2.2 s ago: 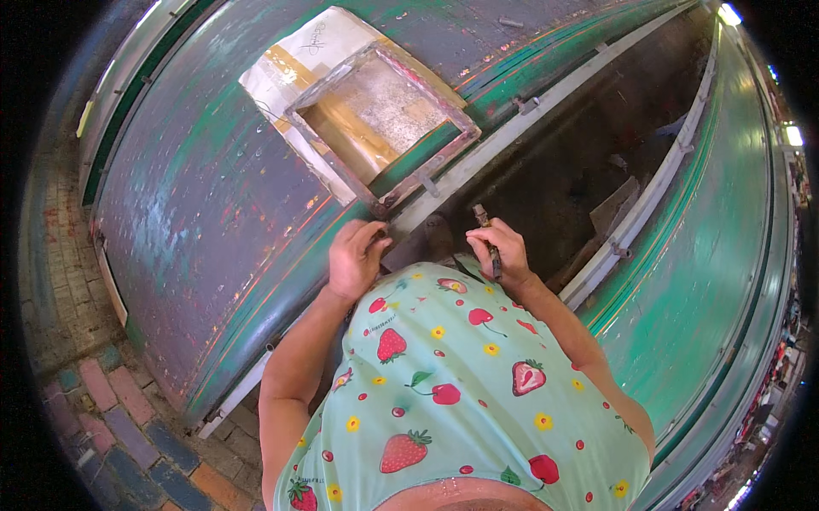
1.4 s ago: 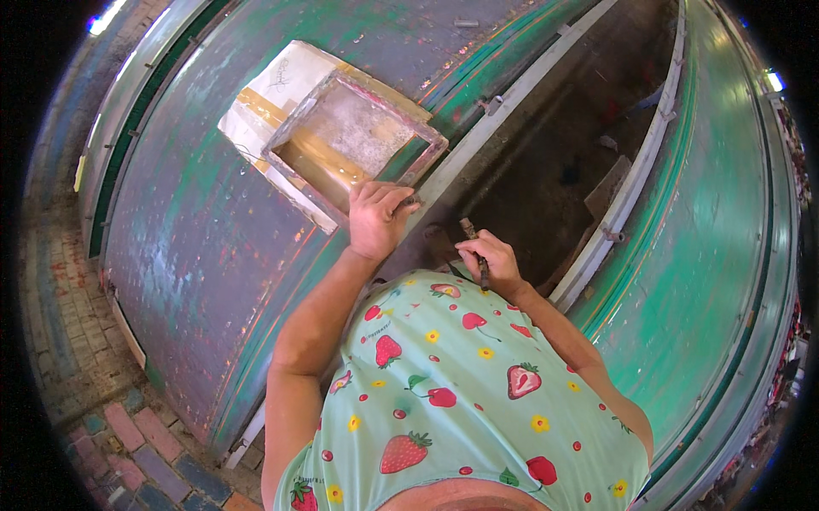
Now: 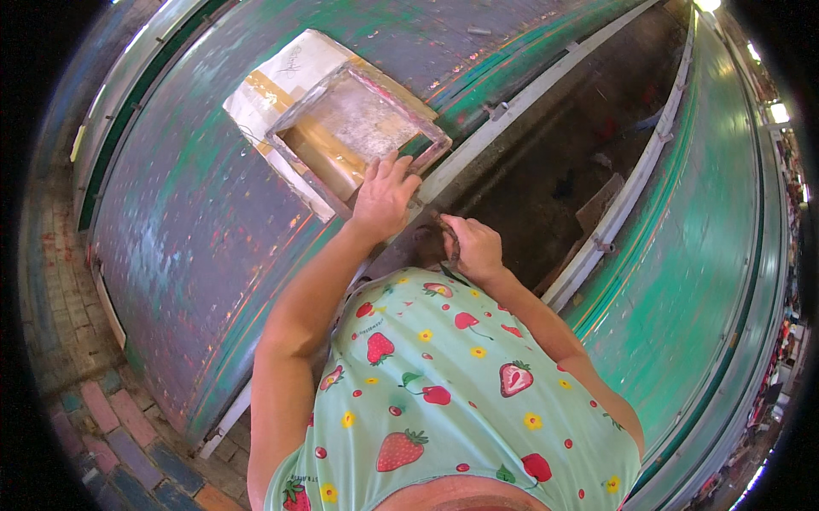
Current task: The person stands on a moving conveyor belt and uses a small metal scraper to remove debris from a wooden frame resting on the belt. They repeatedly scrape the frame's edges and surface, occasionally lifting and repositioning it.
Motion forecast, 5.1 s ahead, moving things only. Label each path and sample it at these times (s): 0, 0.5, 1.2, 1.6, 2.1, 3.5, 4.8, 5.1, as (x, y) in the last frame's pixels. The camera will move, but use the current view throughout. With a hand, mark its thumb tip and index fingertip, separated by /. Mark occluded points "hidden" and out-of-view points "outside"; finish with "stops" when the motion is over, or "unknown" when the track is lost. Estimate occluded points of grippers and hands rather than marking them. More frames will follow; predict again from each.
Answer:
small metal wrench tool: (449, 239) (437, 225) (439, 212) (439, 218) stops
right hand: (449, 237)/(444, 218) (441, 230)/(437, 216) (435, 213)/(434, 220) (436, 222)/(440, 213) (432, 221)/(438, 212) stops

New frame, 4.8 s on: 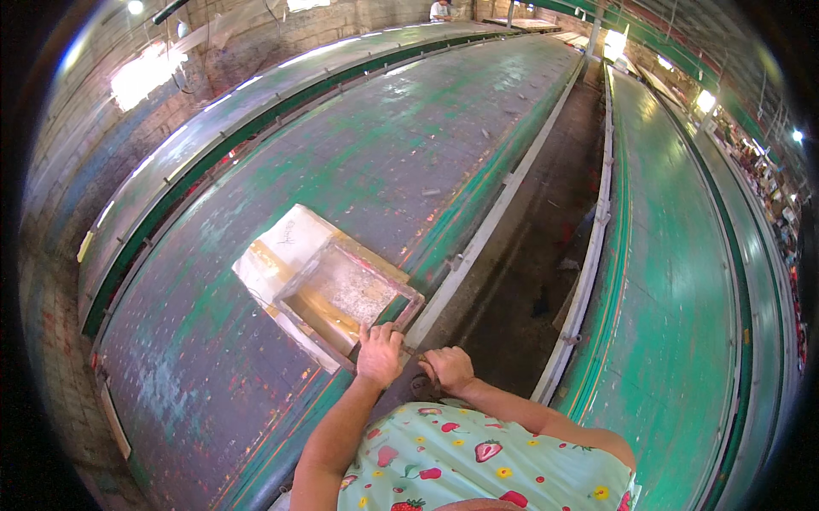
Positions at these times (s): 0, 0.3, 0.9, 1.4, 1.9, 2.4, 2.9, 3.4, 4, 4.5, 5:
wooden screen printing frame: (347, 303) (347, 303) (347, 303) (348, 304) (348, 304) (347, 302) (370, 248) (422, 204) (442, 189) stops
white taped cardboard sheet: (317, 281) (317, 281) (317, 281) (319, 283) (320, 280) (318, 276) (347, 228) (396, 190) (414, 175) (415, 180) (414, 184)
small metal wrench tool: (426, 365) (424, 362) (441, 366) (475, 310) (429, 345) (465, 311) (493, 232) (518, 197) (518, 203) (517, 205) (496, 275)
left hand: (401, 356)/(399, 338) (399, 355)/(397, 338) (396, 357)/(400, 330) (345, 351)/(319, 345) (340, 355)/(312, 351) (338, 352)/(325, 348) (355, 294)/(338, 291) (417, 247)/(400, 252) (443, 226)/(409, 228) (446, 230)/(413, 227) (450, 282)/(453, 265)
right hand: (420, 364)/(429, 361) (419, 364)/(430, 361) (439, 367)/(443, 362) (462, 312)/(465, 309) (420, 355)/(420, 348) (457, 313)/(447, 299) (484, 237)/(477, 230) (509, 204)/(505, 199) (510, 209)/(504, 204) (507, 210)/(502, 203) (492, 287)/(485, 288)

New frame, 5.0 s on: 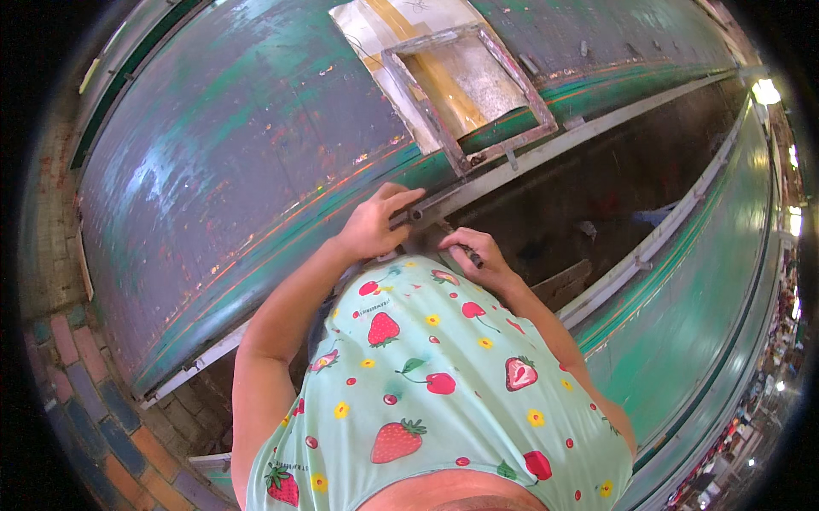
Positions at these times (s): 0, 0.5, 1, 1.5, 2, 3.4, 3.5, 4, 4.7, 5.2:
wooden screen printing frame: (468, 95) (468, 95) (468, 95) (473, 87) (403, 92) (470, 94) (468, 90) (465, 92) (475, 88) (462, 95)
white taped cardboard sheet: (429, 65) (429, 65) (429, 65) (441, 46) (377, 58) (437, 58) (435, 55) (430, 55) stops
small metal wrench tool: (462, 245) (462, 263) (494, 249) (555, 98) (568, 76) stops
small metal rail clamp: (529, 64) (529, 64) (529, 64) (529, 64) hidden (565, 159) (558, 161) (544, 154) (520, 153) hidden
left hand: (403, 219)/(418, 199) (417, 225)/(421, 209) (410, 220)/(410, 203) (435, 139)/(400, 119) (347, 146)/(339, 147) (453, 140)/(411, 119) (449, 136)/(406, 119) (448, 131)/(409, 116) (484, 159)/(492, 128) (502, 159)/(504, 155)
right hand: (453, 249)/(444, 246) (449, 265)/(443, 259) (485, 251)/(481, 241) (557, 117)/(550, 92) (518, 81)/(512, 62) (551, 158)/(557, 153) (546, 163)/(550, 152) (535, 162)/(535, 144) (515, 163)/(515, 142) (505, 181)/(509, 176)

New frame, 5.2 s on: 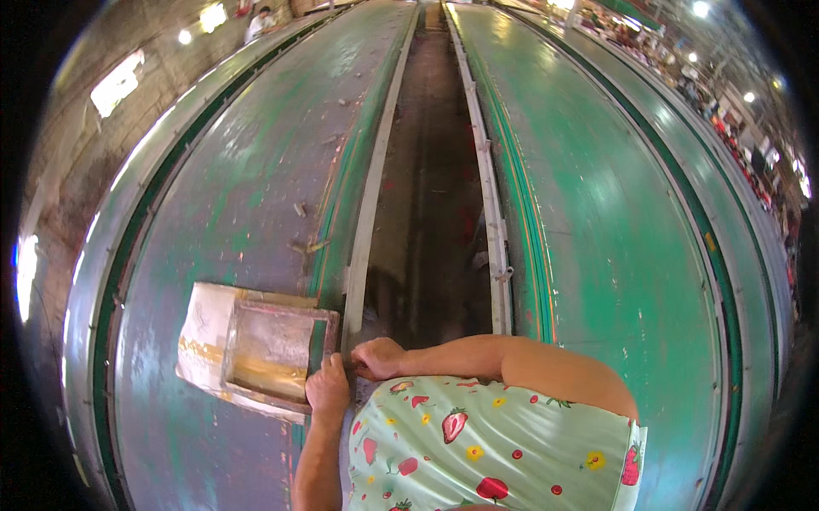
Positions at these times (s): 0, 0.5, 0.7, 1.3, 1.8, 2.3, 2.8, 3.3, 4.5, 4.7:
small metal wrench tool: (308, 249) (308, 249) (308, 249) (308, 249) (308, 249) (308, 249) (299, 255) (314, 285) (366, 372) (373, 368)
left hand: (337, 368)/(334, 364) (336, 364)/(333, 364) (337, 365)/(333, 365) (335, 366)/(332, 367) (335, 367)/(332, 368) (336, 373)/(335, 372) (333, 388)/(329, 368) (334, 381)/(328, 374) stops
right hand: (359, 373)/(358, 365) (352, 372)/(359, 366) (346, 368)/(356, 373) (348, 372)/(355, 369) (353, 375)/(357, 369) (353, 366)/(362, 362) (324, 264)/(311, 255) (314, 291)/(303, 283) (359, 377)/(357, 372) (360, 374)/(364, 376)

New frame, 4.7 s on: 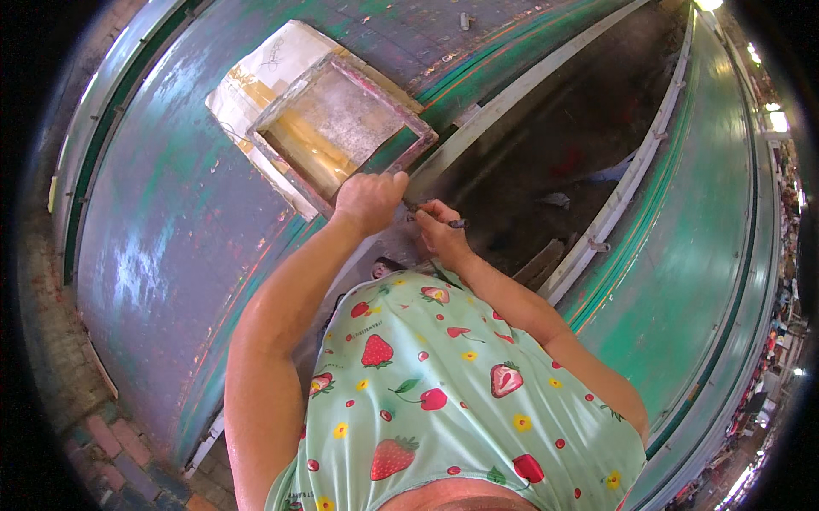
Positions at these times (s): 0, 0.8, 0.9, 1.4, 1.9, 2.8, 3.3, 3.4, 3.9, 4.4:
small metal wrench tool: (433, 216) (422, 214) (421, 214) (427, 219) (423, 211) (459, 223) (426, 212) (423, 212) (433, 216) (470, 229)
right hand: (417, 213)/(418, 217) (428, 220)/(425, 207) (427, 219)/(426, 210) (416, 218)/(421, 214) (419, 206)/(426, 215) (443, 228)/(460, 242) (438, 219)/(437, 212) (434, 219)/(435, 214) (425, 215)/(414, 205) (448, 227)/(455, 237)

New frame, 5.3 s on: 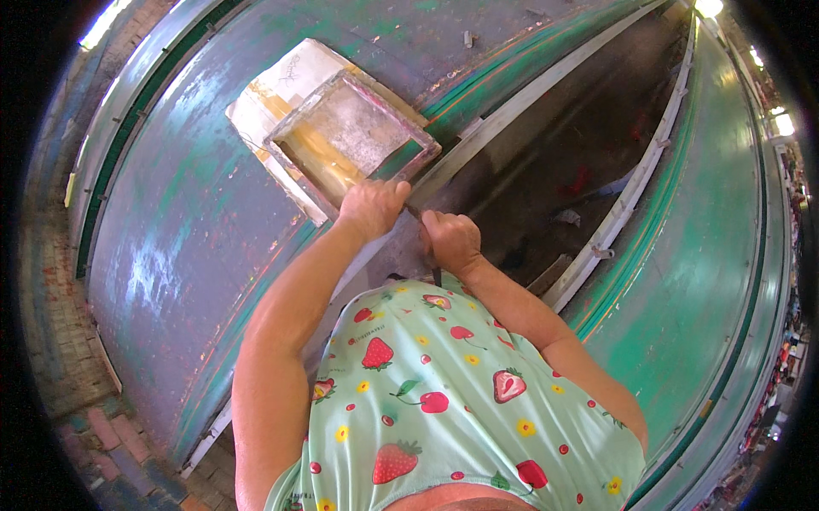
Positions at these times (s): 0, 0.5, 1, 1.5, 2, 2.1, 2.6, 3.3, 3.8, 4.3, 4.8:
small metal wrench tool: (420, 220) (435, 224) (439, 223) (423, 224) (435, 224) (439, 227) (437, 220) (462, 200) (430, 220) (438, 209) (491, 147)
left hand: (393, 205)/(394, 196) (392, 208)/(392, 199) (392, 223)/(399, 183) (393, 208)/(395, 193) (396, 210)/(396, 202) (396, 210)/(396, 201) (390, 211)/(390, 190) (352, 207)/(310, 196) (353, 205)/(311, 195) (352, 206)/(312, 198) (383, 218)/(355, 191)
right hand: (427, 227)/(430, 225) (417, 223)/(421, 227) (428, 225)/(432, 216) (425, 228)/(426, 215) (423, 227)/(425, 222) (421, 223)/(421, 223) (431, 216)/(431, 218) (444, 196)/(442, 211) (411, 220)/(421, 226) (419, 210)/(431, 211) (474, 157)/(480, 156)

